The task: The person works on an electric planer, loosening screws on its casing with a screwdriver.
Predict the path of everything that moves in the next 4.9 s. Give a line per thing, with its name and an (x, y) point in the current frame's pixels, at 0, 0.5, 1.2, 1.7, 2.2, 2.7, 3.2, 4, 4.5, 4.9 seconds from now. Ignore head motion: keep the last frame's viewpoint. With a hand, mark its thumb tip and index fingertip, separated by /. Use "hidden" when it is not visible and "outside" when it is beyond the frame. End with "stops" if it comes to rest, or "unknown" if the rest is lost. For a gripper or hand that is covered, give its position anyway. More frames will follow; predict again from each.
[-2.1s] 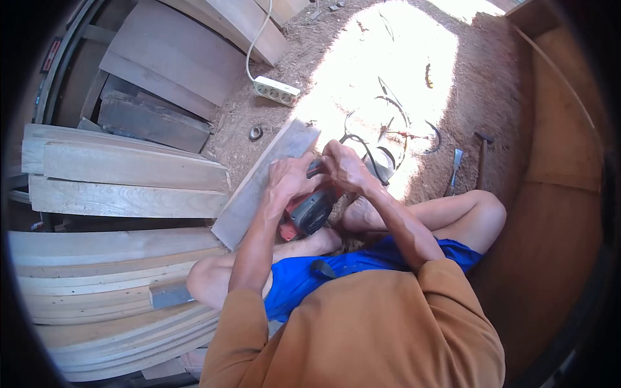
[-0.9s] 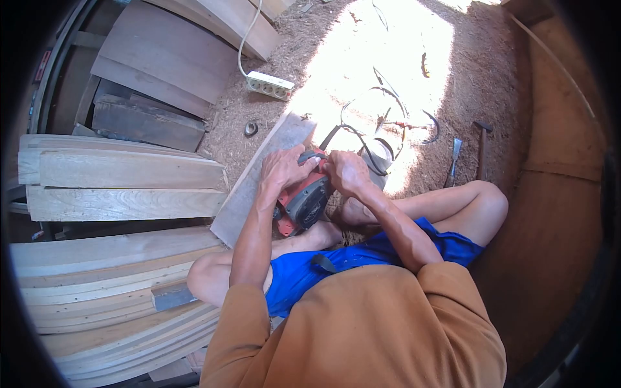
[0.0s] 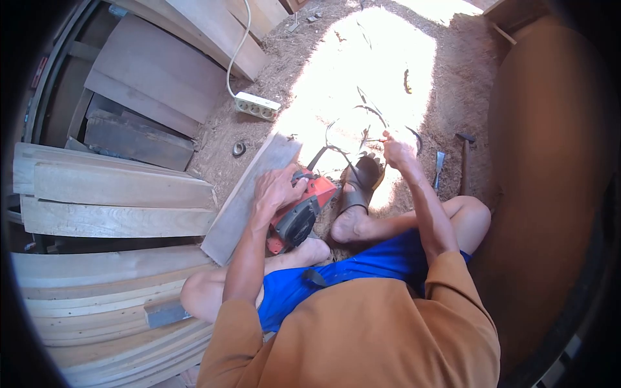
red-handled screwdriver: (390, 139) (399, 144) (337, 209) (337, 202) (336, 202) (337, 203) (338, 203) (348, 204) (344, 210) (345, 213)
left hand: (302, 181)/(292, 175) (296, 178)/(287, 174) (306, 185)/(299, 174) (307, 185)/(301, 173) (308, 185)/(303, 172) (309, 186)/(302, 172) (311, 188)/(303, 175) (317, 189)/(310, 179) stops
right hand: (387, 144)/(386, 137) (402, 152)/(398, 144) (356, 224)/(352, 208) (355, 216)/(350, 202) (354, 217)/(349, 202) (354, 217)/(348, 202) (353, 220)/(356, 204) (367, 209)/(370, 204) (357, 226)/(347, 212) (354, 224)/(357, 211)

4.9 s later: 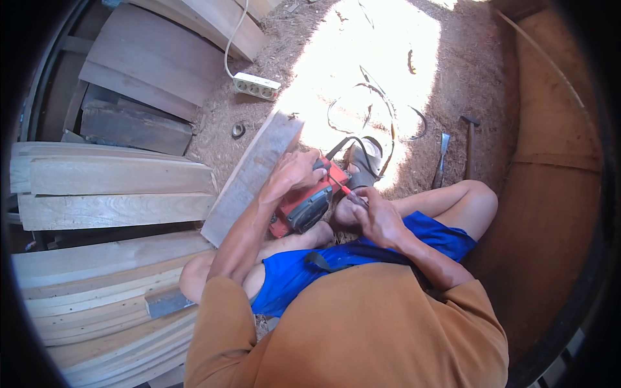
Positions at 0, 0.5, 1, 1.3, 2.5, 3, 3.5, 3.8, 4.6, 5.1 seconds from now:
right hand: (359, 206)/(361, 192) (370, 183)/(367, 185) (364, 190)/(363, 187) (364, 198)/(362, 180) (367, 186)/(361, 190) (370, 205)/(359, 185) (366, 187)/(362, 190) (367, 193)/(366, 180) (364, 189)/(370, 183) (360, 179)/(358, 190)

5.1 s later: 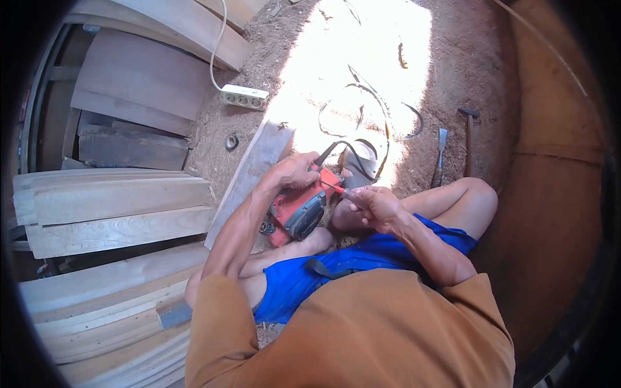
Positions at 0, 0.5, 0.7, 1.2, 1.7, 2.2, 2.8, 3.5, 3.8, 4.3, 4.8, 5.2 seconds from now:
left hand: (317, 177)/(317, 166) (317, 176)/(315, 169) (318, 176)/(314, 169) (317, 176)/(313, 167) (317, 174)/(312, 166) (317, 177)/(312, 166) (316, 171)/(312, 166) (316, 165)/(307, 160) (313, 163)/(306, 164) (313, 163)/(306, 163) (314, 166)/(310, 162) (316, 168)/(311, 164)
right hand: (352, 187)/(351, 198) (361, 209)/(349, 195) (355, 202)/(349, 190) (353, 208)/(347, 197) (352, 186)/(353, 193) (359, 199)/(357, 189) (356, 188)/(360, 189) (366, 201)/(368, 190) (362, 212)/(348, 191) (360, 209)/(345, 193) (351, 216)/(343, 197) (348, 208)/(345, 193)

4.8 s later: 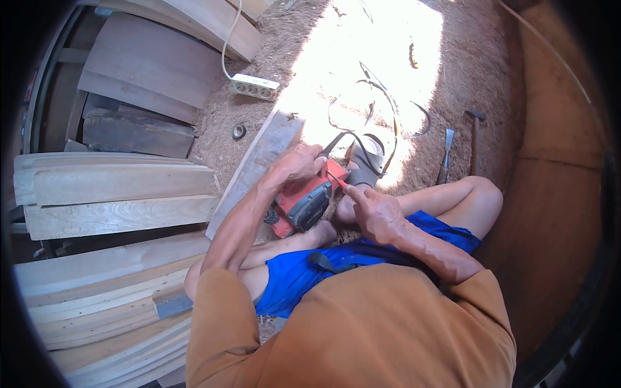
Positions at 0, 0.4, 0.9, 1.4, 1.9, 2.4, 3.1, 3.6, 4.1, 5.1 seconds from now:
red-handled screwdriver: (345, 186) (347, 185) (350, 185) (348, 185) (350, 182) (352, 182) (343, 184) (348, 182) (349, 183) (358, 178)
right hand: (358, 208)/(351, 188) (355, 199)/(353, 185) (355, 182)/(355, 189) (360, 205)/(353, 190) (353, 184)/(359, 178) (364, 184)/(370, 186) (356, 208)/(344, 180) (355, 190)/(356, 174) (349, 184)/(355, 185) (372, 197)/(364, 181)

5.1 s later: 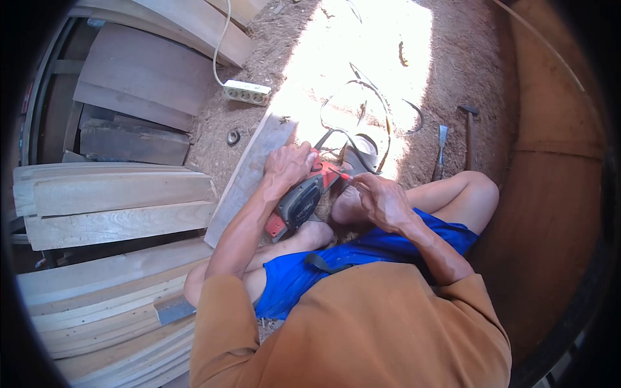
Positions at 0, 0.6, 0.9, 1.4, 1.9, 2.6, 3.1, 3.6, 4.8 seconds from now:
red-handled screwdriver: (350, 178) (329, 189) (299, 209) (289, 214) (288, 219) (286, 219) (292, 221) (291, 223) (306, 221)
left hand: (314, 157)/(302, 153) (297, 152)/(292, 166) (283, 155)/(291, 166) (282, 157)/(293, 164) (278, 157)/(293, 162) (278, 160)/(292, 161) (277, 161)/(292, 161) (280, 161)/(295, 160) (287, 162)/(300, 165)
right hand: (365, 196)/(356, 181) (353, 203)/(342, 189) (329, 218)/(319, 206) (325, 221)/(312, 209) (324, 223)/(311, 212) (317, 230)/(310, 213) (313, 216)/(315, 215) (313, 221)/(316, 218) (328, 216)/(324, 222)

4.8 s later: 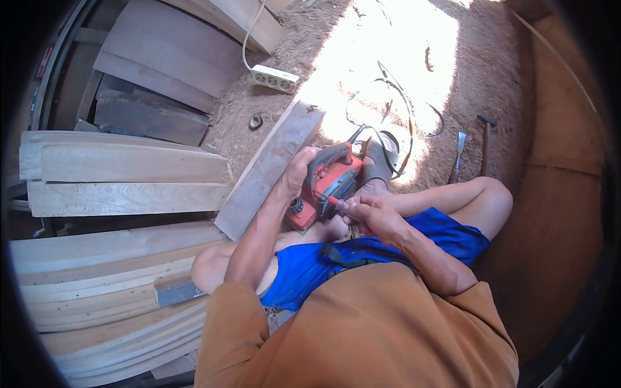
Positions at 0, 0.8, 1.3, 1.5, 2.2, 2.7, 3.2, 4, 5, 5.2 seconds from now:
red and black electric planer: (325, 184) (319, 180) (316, 185) (314, 185) (316, 181) (327, 179) (325, 182) (312, 188) (314, 185) (311, 182)
red-handled screwdriver: (339, 204) (400, 120) (399, 112) stops
left hand: (313, 149)/(325, 154) (311, 172)/(311, 157) (301, 191)/(311, 172) (304, 193)/(314, 174) (329, 197)/(309, 185) (329, 204)/(308, 195) (337, 203)/(316, 188) (320, 181)/(312, 164) (313, 167)/(312, 155) (310, 159)/(312, 151)
right hand: (351, 206)/(346, 212) (402, 136)/(402, 128) (363, 174)/(350, 154) (343, 189)/(343, 173) (344, 186)/(340, 169) (363, 193)/(361, 171) (349, 187)/(343, 166) (354, 167)/(354, 168) (326, 99)/(328, 96) (342, 119)/(341, 115)

